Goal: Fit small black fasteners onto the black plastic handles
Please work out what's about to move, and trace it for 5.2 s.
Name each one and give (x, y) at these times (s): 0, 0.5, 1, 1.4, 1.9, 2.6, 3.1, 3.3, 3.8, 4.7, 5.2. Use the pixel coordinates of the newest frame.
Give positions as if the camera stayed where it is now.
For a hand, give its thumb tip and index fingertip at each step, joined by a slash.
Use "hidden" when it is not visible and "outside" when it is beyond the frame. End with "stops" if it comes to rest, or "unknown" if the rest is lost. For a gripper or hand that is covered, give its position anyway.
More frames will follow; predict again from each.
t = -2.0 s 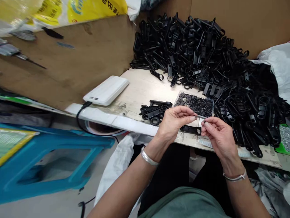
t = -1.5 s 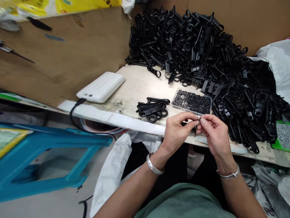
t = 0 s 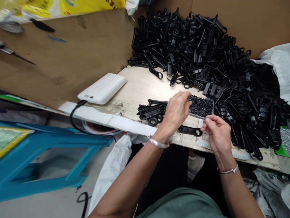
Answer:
small black fastener: (203, 123) (204, 123) (203, 127) (202, 128) (208, 129) (201, 134) (203, 135) (204, 136) (206, 137) (201, 138) (200, 136)
left hand: (191, 103)/(195, 98) (202, 124)/(202, 121) (203, 129)/(198, 123) (204, 131)/(199, 127) (193, 133)/(198, 125) (190, 136)/(194, 134) (188, 137)/(193, 135) (188, 137)/(193, 135) (188, 137)/(193, 136) (190, 137)/(194, 136) (191, 137)/(194, 135)
right hand: (205, 118)/(207, 118) (205, 125)/(205, 124) (203, 129)/(204, 127) (204, 130)/(203, 129) (207, 129)/(207, 129) (203, 135)/(201, 137) (201, 136)/(201, 140) (203, 138)/(204, 143) (208, 138)/(207, 141) (203, 140)/(204, 145) (201, 138)/(201, 140)

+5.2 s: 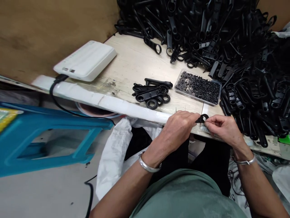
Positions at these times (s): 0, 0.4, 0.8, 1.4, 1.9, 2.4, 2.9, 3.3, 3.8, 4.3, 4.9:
black plastic handle with ring end: (198, 119) (200, 119) (201, 118) (201, 119) (200, 120) (199, 121) (200, 121) (199, 121) (199, 122) (206, 125) (203, 126)
left hand: (195, 122)/(198, 121) (201, 117)/(203, 119) (198, 119)/(201, 123) (197, 123)/(204, 119) (197, 123)/(202, 120) (196, 123)/(203, 118) (197, 123)/(203, 119) (196, 123)/(203, 121) (197, 124)/(203, 120) (205, 128)/(209, 123) (203, 128)/(209, 121)
right hand: (206, 124)/(206, 127) (211, 128)/(210, 129) (209, 128)/(207, 129) (211, 126)/(209, 127) (210, 122)/(206, 125) (206, 123)/(205, 127) (207, 121)/(205, 126) (207, 121)/(208, 128) (207, 123)/(203, 126) (211, 123)/(213, 114) (213, 125)/(210, 118)

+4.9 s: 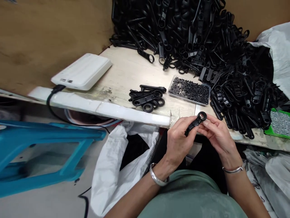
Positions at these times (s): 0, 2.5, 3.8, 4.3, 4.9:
left hand: (196, 125)/(199, 119) (147, 93)/(151, 96) (181, 110)/(184, 118) (181, 80)/(184, 83) (177, 83)/(180, 88)

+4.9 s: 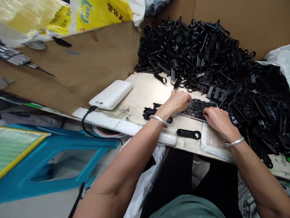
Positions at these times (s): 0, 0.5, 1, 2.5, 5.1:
left hand: (185, 102)/(188, 106) (189, 110)/(192, 113) (191, 106)/(194, 109) (206, 134)/(202, 128) unknown
right hand: (206, 114)/(204, 117) (204, 116)/(202, 116) (202, 115)/(199, 118) (212, 136)/(213, 132) unknown

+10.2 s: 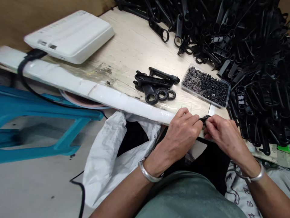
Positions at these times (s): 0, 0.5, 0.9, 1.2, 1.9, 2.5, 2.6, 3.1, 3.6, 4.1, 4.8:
black plastic handle with ring end: (201, 120) (202, 119) (201, 119) (201, 119) (212, 124) (213, 125) (213, 125) (216, 129) (218, 131) (217, 132) (213, 134)
left hand: (198, 122)/(197, 130) (198, 121)/(197, 129) (195, 122)/(199, 124) (192, 121)/(200, 124) (202, 129)/(211, 131) (204, 130)/(212, 132) (202, 130)/(214, 132) (210, 132)/(216, 130) (213, 134)/(219, 133) (213, 135)/(219, 132) (213, 141)/(216, 127)
right hand: (206, 123)/(206, 130) (205, 120)/(206, 128) (219, 125)/(213, 127) (217, 127)/(210, 122) (219, 126)/(217, 117) (219, 129)/(217, 119) (218, 129)/(215, 118) (221, 133)/(214, 120) (225, 134)/(220, 121) (222, 136)/(217, 123) (217, 141)/(208, 127)

